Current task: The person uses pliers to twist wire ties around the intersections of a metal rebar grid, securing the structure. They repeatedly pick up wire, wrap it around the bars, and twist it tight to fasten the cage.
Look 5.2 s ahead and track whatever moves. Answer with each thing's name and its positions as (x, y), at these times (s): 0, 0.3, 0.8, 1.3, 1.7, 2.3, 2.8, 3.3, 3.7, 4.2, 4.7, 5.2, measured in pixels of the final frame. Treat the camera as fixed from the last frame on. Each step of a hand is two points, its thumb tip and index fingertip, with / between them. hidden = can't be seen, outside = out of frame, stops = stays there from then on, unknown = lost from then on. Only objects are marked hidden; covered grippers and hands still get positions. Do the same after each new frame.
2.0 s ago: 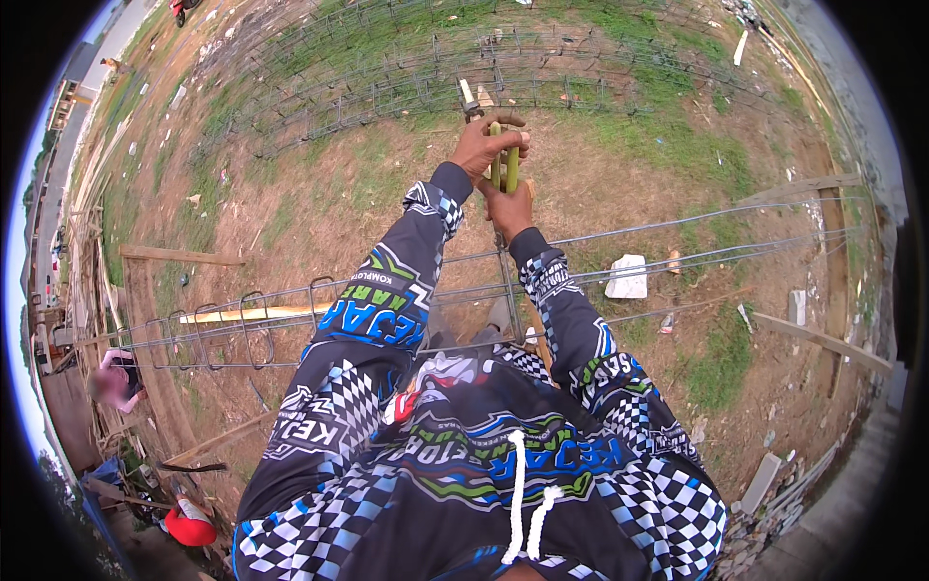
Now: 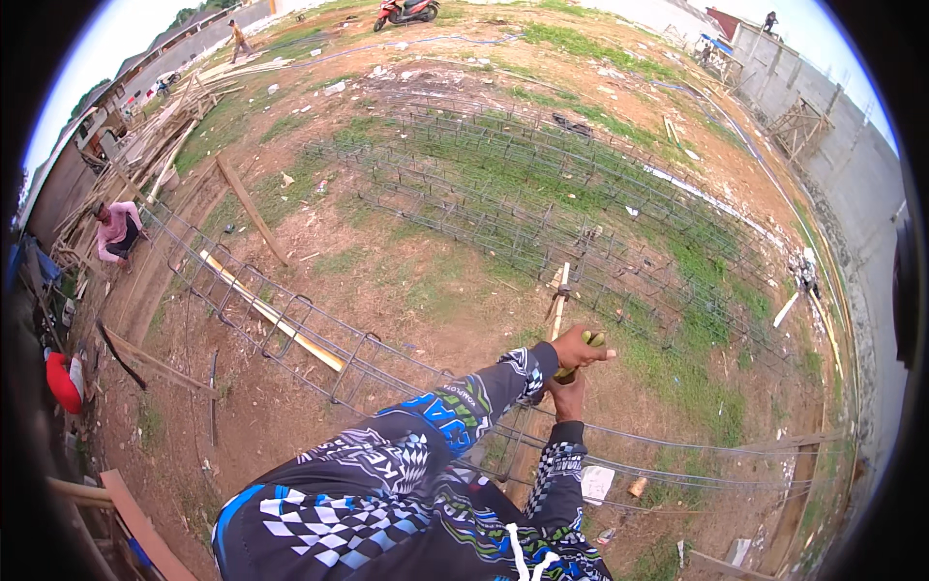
pliers with yellow-green handles: (578, 360) (574, 334) (570, 354) (587, 366) (579, 394) (561, 399) (556, 411) (503, 416) (497, 424) stops
left hand: (613, 354)/(593, 356) (611, 338)/(596, 327) (602, 340)/(599, 330) (591, 324)/(611, 348) (542, 297)/(567, 332) (423, 296)/(420, 315) (280, 323)/(307, 336) (221, 319)/(248, 330) (306, 445)/(336, 473) (435, 485)/(418, 499) (498, 506)/(493, 519) (504, 496)/(495, 511)
right hand: (545, 370)/(561, 357) (548, 351)/(554, 349) (546, 355)/(553, 354) (552, 361)/(568, 350) (589, 399)/(598, 374) (557, 418)/(570, 408) (552, 429)/(567, 415) (482, 433)/(513, 421) (405, 441)/(397, 422) (427, 511)/(432, 498) (507, 537)/(512, 536) (493, 528)/(515, 529)

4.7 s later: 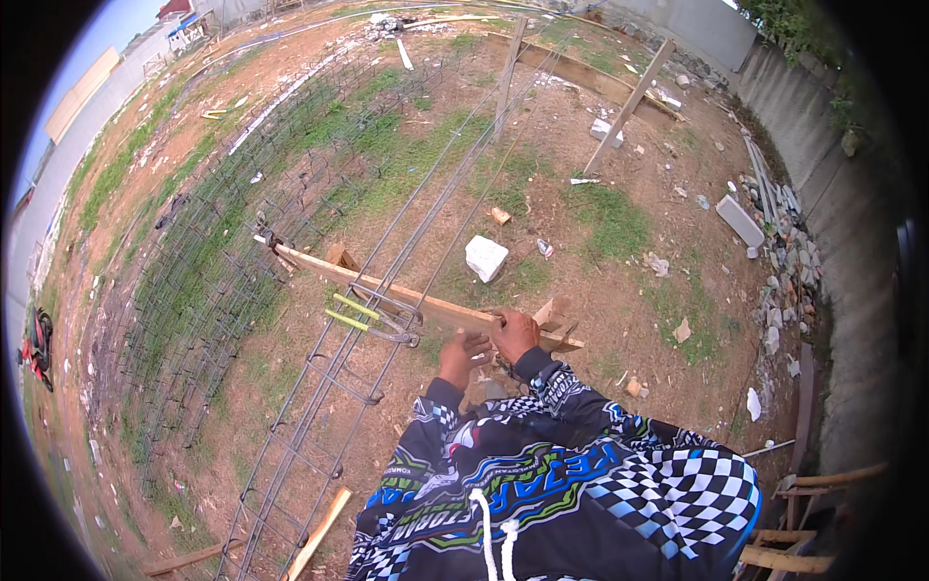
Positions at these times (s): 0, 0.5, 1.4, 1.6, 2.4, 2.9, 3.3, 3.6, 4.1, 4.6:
long steel rebar rod: (451, 247) (451, 247) (451, 247) (451, 247) (451, 247) (451, 247) (451, 247) (506, 171) (505, 163) (506, 183)
left hand: (461, 329)/(480, 337) (465, 331)/(483, 340) (447, 402)/(458, 410) (439, 412)/(449, 420) (595, 350)/(596, 365) (529, 190)/(519, 195) (512, 157)/(497, 150) (523, 147)/(514, 154) (525, 132)/(520, 140) (514, 135)/(517, 149)
right hand: (495, 321)/(497, 317) (490, 337)/(495, 317) (497, 339)/(512, 318) (510, 315)/(520, 291) (659, 407)/(658, 406) (657, 323)/(655, 321) (672, 314)/(669, 321) (656, 284)/(654, 288) (592, 143)/(591, 152) (558, 74)/(551, 80)

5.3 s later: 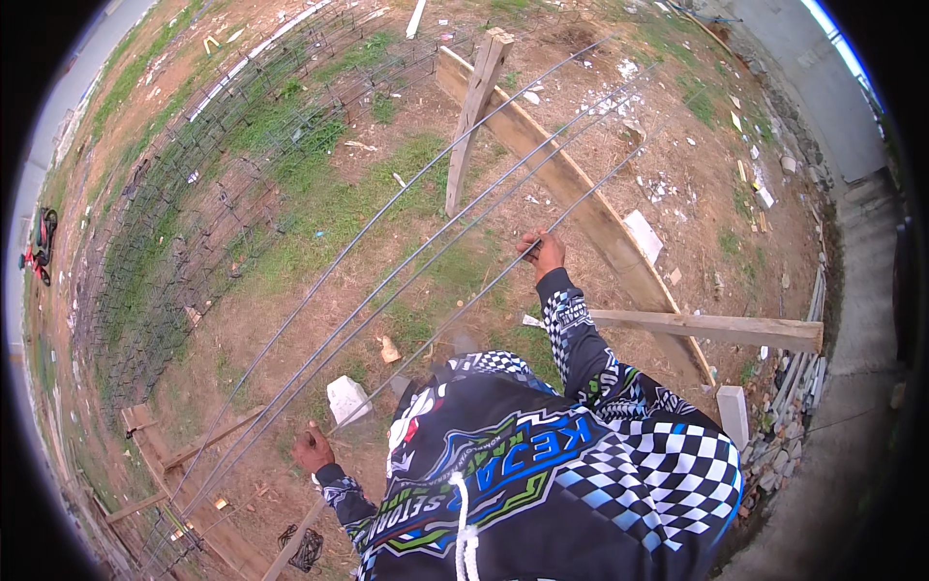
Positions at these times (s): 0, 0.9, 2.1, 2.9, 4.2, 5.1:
long steel rebar rod: (380, 389) (391, 376) (415, 356) (396, 346) (252, 406) (252, 406)
left hand: (306, 423)/(312, 442) (351, 341)/(332, 324) (356, 330)/(345, 321) (373, 379)/(367, 375) (495, 506)/(496, 502) outside
right hand: (543, 230)/(536, 231) (538, 222)/(511, 224) (555, 248)/(532, 252) (520, 233)/(511, 238) (345, 456)/(345, 446) (364, 516)/(369, 505)

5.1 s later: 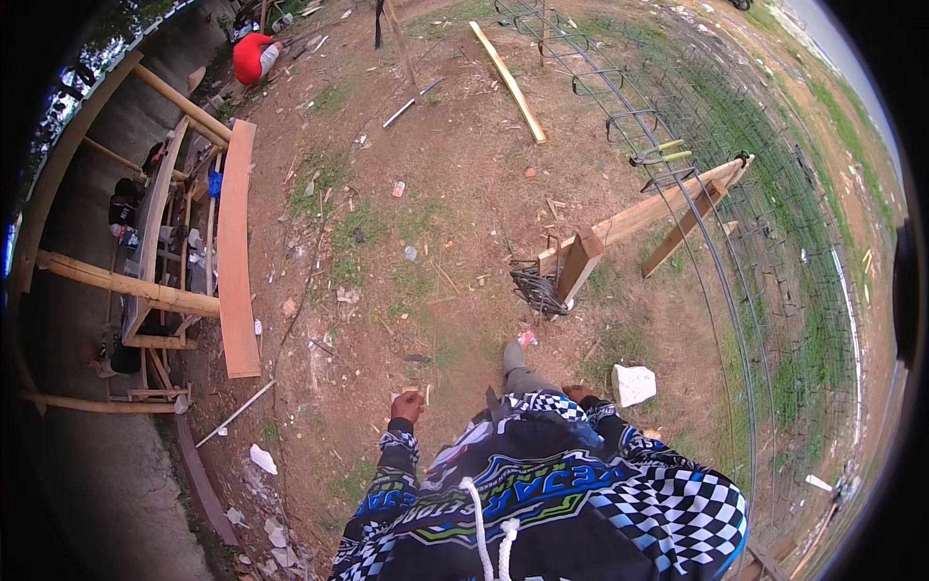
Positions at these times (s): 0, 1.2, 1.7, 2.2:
left hand: (421, 392)/(421, 393) (323, 177)/(326, 184) (343, 128)/(352, 135) (328, 111)/(341, 113)
right hand: (558, 389)/(560, 393) (425, 187)/(430, 190) (388, 121)/(396, 122) (382, 124)/(391, 128)

